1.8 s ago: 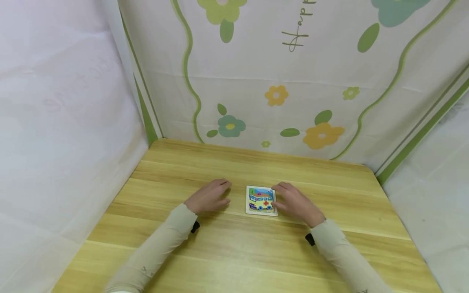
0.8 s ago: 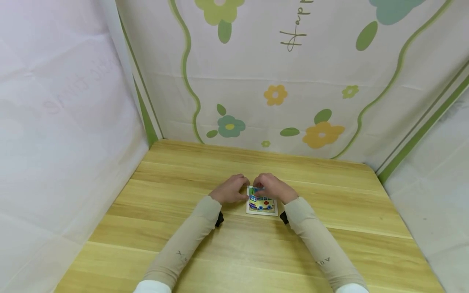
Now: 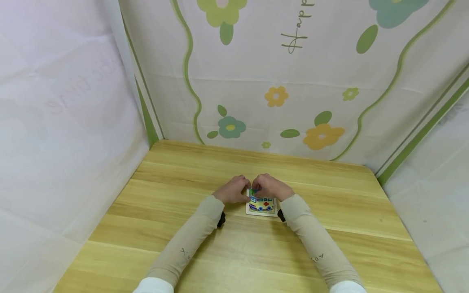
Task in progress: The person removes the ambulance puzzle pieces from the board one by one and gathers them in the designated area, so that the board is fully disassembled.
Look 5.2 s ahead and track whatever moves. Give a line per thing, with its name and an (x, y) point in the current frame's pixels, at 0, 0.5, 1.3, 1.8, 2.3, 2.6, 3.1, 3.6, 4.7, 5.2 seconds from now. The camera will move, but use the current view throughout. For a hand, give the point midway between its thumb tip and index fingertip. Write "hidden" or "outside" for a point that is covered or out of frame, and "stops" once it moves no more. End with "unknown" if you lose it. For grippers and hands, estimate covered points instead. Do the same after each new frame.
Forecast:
green tree corner puzzle piece: (253, 193) (253, 192) (253, 192) (253, 192) (252, 191) (253, 191) (269, 186) (287, 188) (287, 189) hidden
right hand: (254, 197) (256, 194) (257, 194) (257, 194) (255, 189) (255, 187) (273, 184) (291, 186) (290, 186) (281, 187)

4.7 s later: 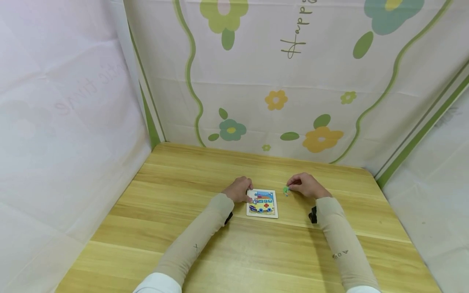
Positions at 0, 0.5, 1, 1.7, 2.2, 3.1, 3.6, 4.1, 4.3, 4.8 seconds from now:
blue sky and red siren puzzle piece: (262, 195) (262, 195) (262, 195) (262, 195) (261, 195) (261, 194) (260, 194) (268, 191) (275, 189) (296, 191)
right hand: (290, 187) (280, 189) (266, 195) (264, 199) (265, 200) (266, 198) (266, 194) (272, 191) (279, 190) (302, 190)

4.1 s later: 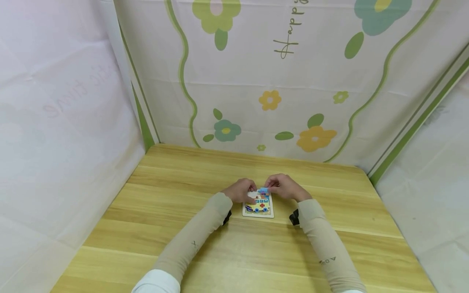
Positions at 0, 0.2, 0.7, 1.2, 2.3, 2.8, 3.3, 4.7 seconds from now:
blue sky and red siren puzzle piece: (264, 190) (271, 189) (291, 190) (298, 191) (296, 191) hidden hidden hidden
right hand: (267, 191) (274, 189) (297, 189) (303, 190) (298, 190) (278, 190) (269, 197) (268, 200)

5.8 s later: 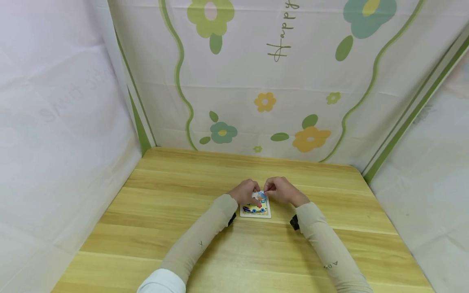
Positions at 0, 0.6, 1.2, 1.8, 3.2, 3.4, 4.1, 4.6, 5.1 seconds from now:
blue and white corner puzzle piece: (262, 196) (272, 192) (303, 192) stops
left hand: (261, 200) (261, 200) (261, 200) (260, 200) (248, 203) (245, 204) stops
right hand: (266, 195) (274, 190) (305, 188) (308, 191) (263, 195) (253, 197) (248, 204) stops

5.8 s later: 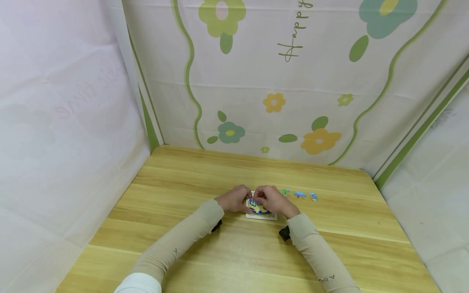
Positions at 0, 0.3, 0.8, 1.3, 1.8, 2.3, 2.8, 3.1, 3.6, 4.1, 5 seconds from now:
ambulance windshield puzzle piece: (253, 203) (253, 203) (264, 200) (285, 200) (289, 203) (288, 204) (287, 205) hidden hidden hidden hidden
right hand: (255, 202) (256, 200) (266, 198) (289, 198) (292, 201) (291, 202) (287, 203) (277, 202) (264, 204) stops

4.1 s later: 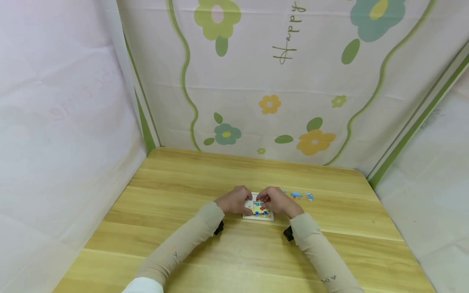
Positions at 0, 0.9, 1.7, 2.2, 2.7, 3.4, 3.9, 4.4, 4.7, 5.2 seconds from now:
yellow ambulance side window puzzle piece: (258, 206) (258, 205) (261, 202) (281, 201) (300, 204) (298, 206) (298, 206) hidden hidden hidden
right hand: (261, 205) (260, 203) (261, 197) (283, 196) (302, 199) (299, 202) (295, 198) (274, 200) (268, 205) (267, 208)

